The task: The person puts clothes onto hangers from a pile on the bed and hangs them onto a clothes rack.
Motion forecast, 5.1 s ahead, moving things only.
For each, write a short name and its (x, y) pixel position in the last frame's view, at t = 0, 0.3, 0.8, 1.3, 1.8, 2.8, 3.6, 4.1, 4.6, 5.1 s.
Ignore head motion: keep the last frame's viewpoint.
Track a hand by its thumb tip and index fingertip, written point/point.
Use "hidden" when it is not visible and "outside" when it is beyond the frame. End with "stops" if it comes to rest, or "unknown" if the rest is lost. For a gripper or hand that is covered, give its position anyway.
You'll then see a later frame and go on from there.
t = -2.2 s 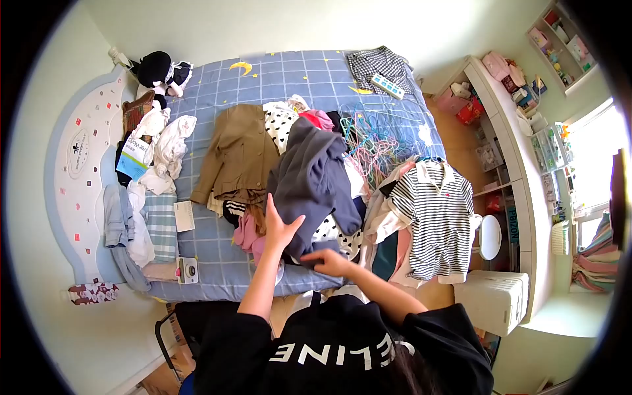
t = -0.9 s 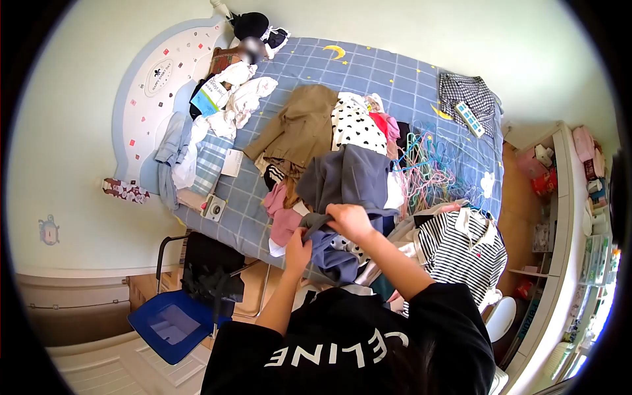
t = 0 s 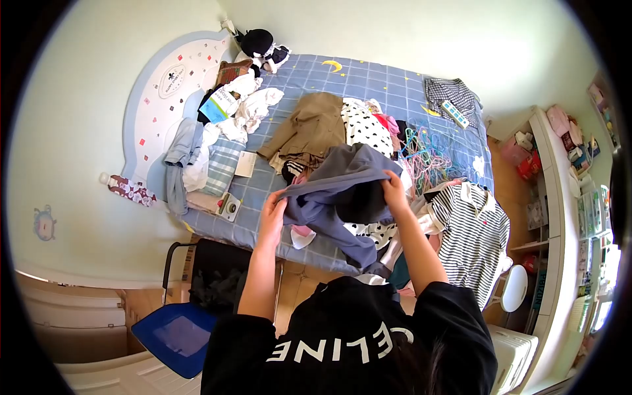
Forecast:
dark gray fleece jacket: (341, 196) (334, 225) (345, 280) (350, 232) (372, 199) (382, 171) (381, 177) (384, 182) (385, 181) (385, 174)
blue clothes hanger: hidden hidden hidden hidden hidden (419, 141) (425, 142) (441, 147) (441, 145) (433, 157)
left hand: (285, 198)/(290, 190) (262, 204)/(274, 207) (286, 234)/(293, 228) (281, 183)/(285, 172) (329, 153)/(333, 143) (354, 161)/(347, 162) (355, 172)/(350, 173) (366, 175)/(358, 177) (363, 175)/(355, 173) (359, 145)/(352, 146)
right hand: (379, 178)/(375, 173) (401, 199)/(393, 202) (473, 245)/(435, 248) (431, 207)/(431, 196) (425, 196)/(426, 181) (416, 157)/(414, 163) (435, 155)/(434, 154) (444, 167)/(443, 165) (443, 160)/(446, 161) (463, 166)/(454, 166)

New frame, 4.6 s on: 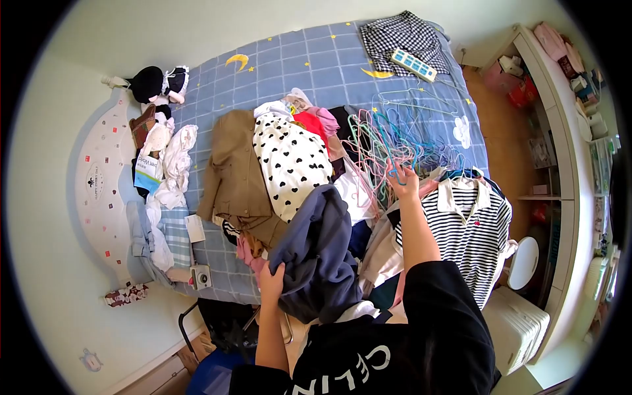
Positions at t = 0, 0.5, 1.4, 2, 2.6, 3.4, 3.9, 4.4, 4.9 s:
dark gray fleece jacket: (316, 252) (308, 255) (271, 330) outside outside outside outside outside outside
blue clothes hanger: (397, 143) (376, 204) (317, 265) (318, 310) (316, 314) (257, 358) (235, 370) (258, 371) (283, 383)
left hand: (282, 263)/(275, 258) (261, 233)/(256, 232) (228, 302)/(218, 295) outside outside outside outside outside outside
right hand: (404, 168)/(409, 166) (426, 211)/(412, 211) (357, 332)/(344, 326) (306, 380)/(297, 364) (298, 377)/(308, 357) outside outside outside outside

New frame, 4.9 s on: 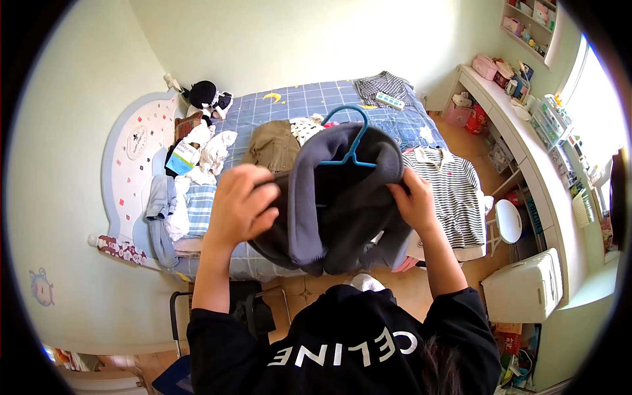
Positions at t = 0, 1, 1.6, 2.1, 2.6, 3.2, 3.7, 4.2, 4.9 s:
dark gray fleece jacket: (336, 205) (330, 199) (347, 201) (488, 223) (486, 163) (437, 171) (430, 171) (425, 184) (419, 180)
blue clothes hanger: (348, 170) (346, 148) (381, 157) (528, 218) (506, 144) (437, 149) stops
white pants with black hearts: (305, 127) (305, 127) (305, 127) (305, 127) (305, 127) (305, 127) (305, 127) (332, 148) (315, 154)
left hand: (278, 204)/(275, 189) (251, 165)/(243, 165) (265, 178)/(260, 173) (412, 220)/(426, 213) (456, 144)/(464, 137) (429, 218)/(430, 213) (406, 189)/(407, 185) (329, 203)/(323, 205) (334, 245)/(336, 244)
right hand: (388, 185)/(399, 183) (421, 167)/(414, 144) (445, 174)/(444, 156) (551, 224)/(557, 217) (525, 145)/(528, 141) (436, 198)/(441, 186) (437, 197)/(438, 195) (435, 212)/(434, 212) (327, 171)/(325, 173)

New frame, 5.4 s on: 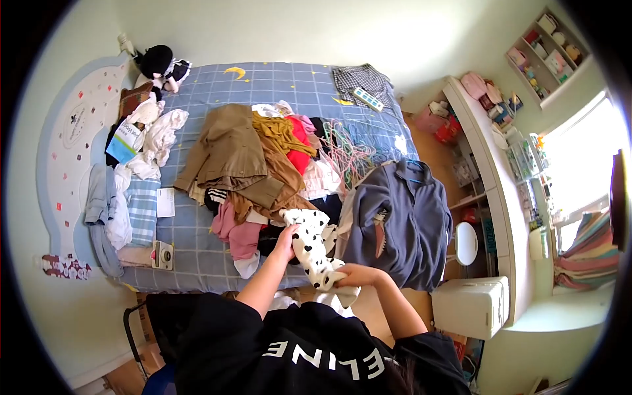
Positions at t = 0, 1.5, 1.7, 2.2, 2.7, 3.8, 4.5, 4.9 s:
white pants with black hearts: (314, 249) (343, 226) (312, 235) (320, 239) (343, 212) (307, 215) (295, 200) (293, 200)
pink clothes hanger: hidden hidden hidden hidden hidden hidden (333, 163) (345, 153)
left hand: (296, 222)/(307, 223) (277, 185)/(285, 182) (327, 190)/(338, 183) (325, 214)/(364, 177) (253, 163)/(263, 155) (260, 187)/(262, 184) (267, 168)/(264, 156) (269, 163)/(262, 162)
right hand: (338, 286)/(331, 281) (405, 219)/(402, 211) (371, 225)/(375, 175) (345, 209)/(337, 189) (437, 185)/(439, 183) (355, 188)/(354, 187) (336, 180)/(338, 182) (347, 169)/(347, 170)

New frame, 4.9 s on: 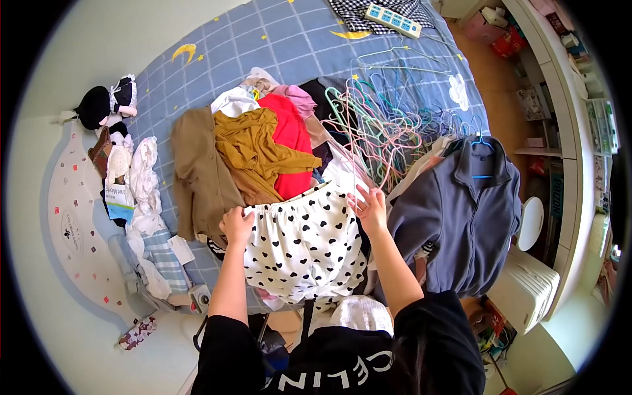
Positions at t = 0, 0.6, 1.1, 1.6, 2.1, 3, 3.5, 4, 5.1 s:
white pants with black hearts: (301, 245) (299, 303) outside outside outside outside outside outside outside
pink clothes hanger: (367, 156) (384, 235) outside outside outside outside outside outside outside
left hand: (252, 212)/(244, 213) (250, 279)/(246, 268) (238, 384)/(236, 384) outside outside outside outside outside outside
right hand: (373, 190)/(372, 191) (458, 269)/(448, 285) outside/(462, 392) outside outside outside outside outside outside

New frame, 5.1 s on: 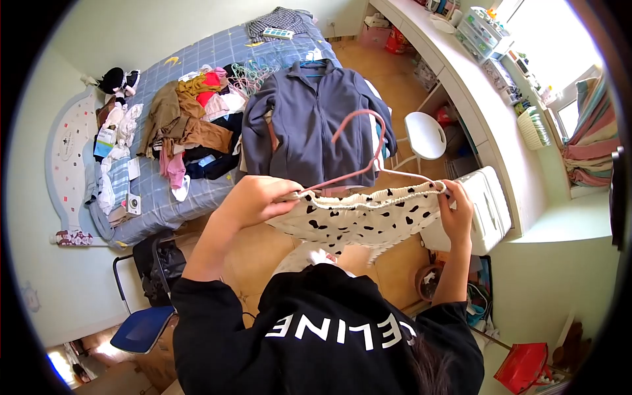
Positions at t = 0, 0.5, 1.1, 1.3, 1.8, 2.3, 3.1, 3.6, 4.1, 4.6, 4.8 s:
dark gray fleece jacket: (316, 123) (316, 123) (316, 123) (316, 123) (297, 92) (299, 93) (297, 92) (289, 90) (310, 74) (336, 98) (362, 129)
blue clothes hanger: (314, 68) (314, 68) (314, 68) (314, 68) (311, 65) (310, 62) (306, 64) (315, 62) (335, 47) (360, 73) (393, 119)
white pants with black hearts: (360, 217) (344, 126) (327, 72) (324, 81) (322, 87) (320, 74) (318, 72) (316, 78) (324, 68) (316, 92) (334, 125)
pink clothes hanger: (373, 176) (352, 83) (326, 42) (317, 51) (314, 67) (314, 68) (316, 66) (315, 64) (332, 53) (348, 83) (376, 125)
black and white striped polo shirt on a hanger: hidden hidden hidden hidden hidden (324, 57) (315, 77) (331, 52) (349, 42) (366, 68) (397, 108)
left hand: (295, 205)/(300, 190) (280, 113)/(286, 97) (293, 52)/(293, 48) (293, 57)/(291, 52) (320, 80)/(314, 72) (320, 64)/(320, 66) (317, 61)/(320, 60) (315, 57)/(313, 56) (347, 52)/(342, 46) (359, 94)/(375, 79) (378, 154)/(411, 135)
right hand: (443, 193)/(442, 183) (425, 104)/(421, 96) (365, 53)/(366, 51) (351, 59)/(351, 59) (331, 69)/(333, 64) (335, 61)/(335, 64) (334, 73)/(332, 73) (350, 71)/(348, 67) (371, 67)/(370, 64) (387, 128)/(392, 125) (398, 202)/(404, 201)

